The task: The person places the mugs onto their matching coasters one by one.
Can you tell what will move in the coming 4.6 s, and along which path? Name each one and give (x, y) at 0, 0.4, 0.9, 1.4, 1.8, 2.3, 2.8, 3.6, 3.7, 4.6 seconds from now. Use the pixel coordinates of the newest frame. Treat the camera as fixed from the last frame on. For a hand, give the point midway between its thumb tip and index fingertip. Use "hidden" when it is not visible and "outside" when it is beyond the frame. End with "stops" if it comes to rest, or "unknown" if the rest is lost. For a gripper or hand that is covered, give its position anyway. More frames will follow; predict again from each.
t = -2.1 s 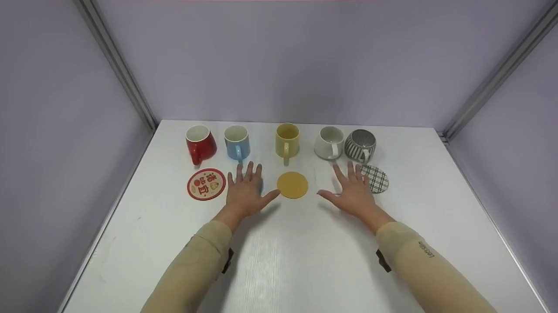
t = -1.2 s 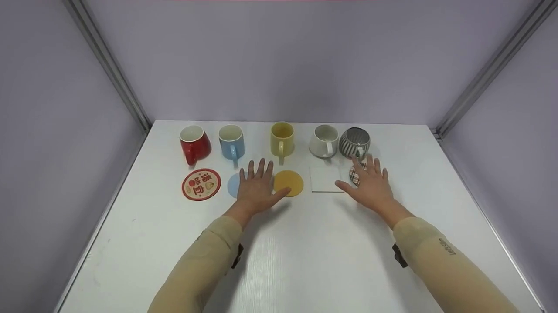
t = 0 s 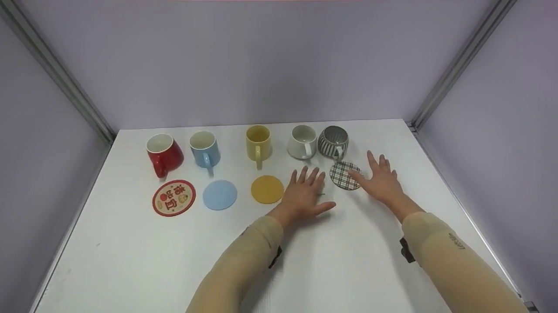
left hand: (328, 188) (342, 193) stops

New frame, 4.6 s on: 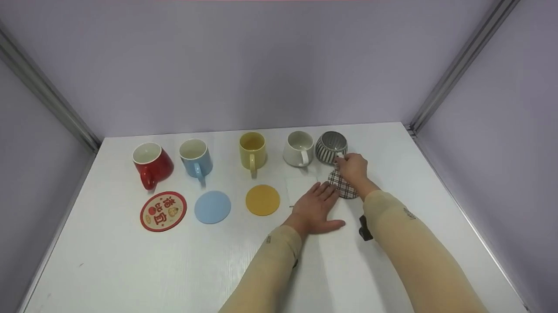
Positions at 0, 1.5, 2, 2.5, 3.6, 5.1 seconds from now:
gray and white striped mug: (331, 148) (345, 145) (348, 150) (350, 156) (353, 167) (352, 173)
right hand: (340, 158) (354, 160) (358, 164) (360, 171) (362, 184) (361, 188)

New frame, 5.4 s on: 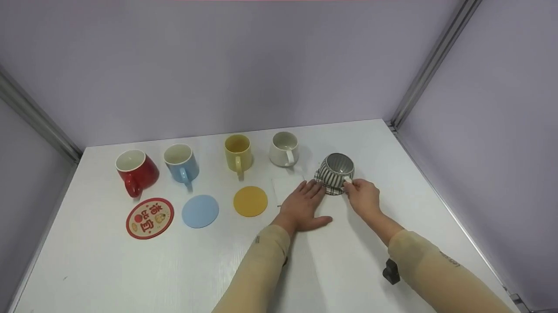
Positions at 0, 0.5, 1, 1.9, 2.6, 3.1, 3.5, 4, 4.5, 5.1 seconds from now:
right hand: (345, 185) (344, 186) (343, 187) (342, 189) (343, 189) (343, 189) (343, 189) (342, 191) (349, 174) (334, 157)

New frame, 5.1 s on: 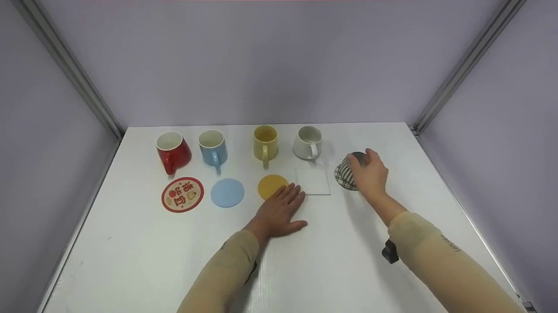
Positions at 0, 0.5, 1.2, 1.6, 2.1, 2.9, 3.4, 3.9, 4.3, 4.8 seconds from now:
right hand: (358, 152) (341, 148) (332, 151) (328, 153) (325, 152) (317, 149) (311, 150) stops

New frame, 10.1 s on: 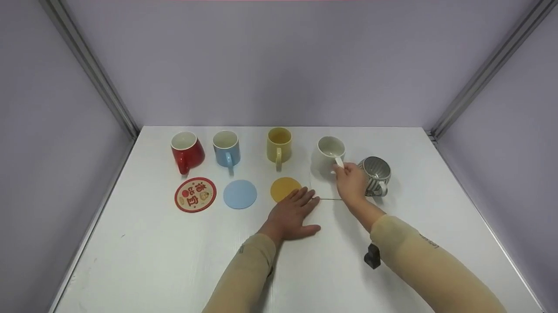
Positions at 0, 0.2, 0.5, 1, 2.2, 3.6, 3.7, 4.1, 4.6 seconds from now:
white mug: (329, 156) (328, 157) (327, 159) (327, 164) (330, 171) stops
right hand: (334, 167) (335, 168) (334, 170) (334, 176) (339, 183) (338, 186) stops

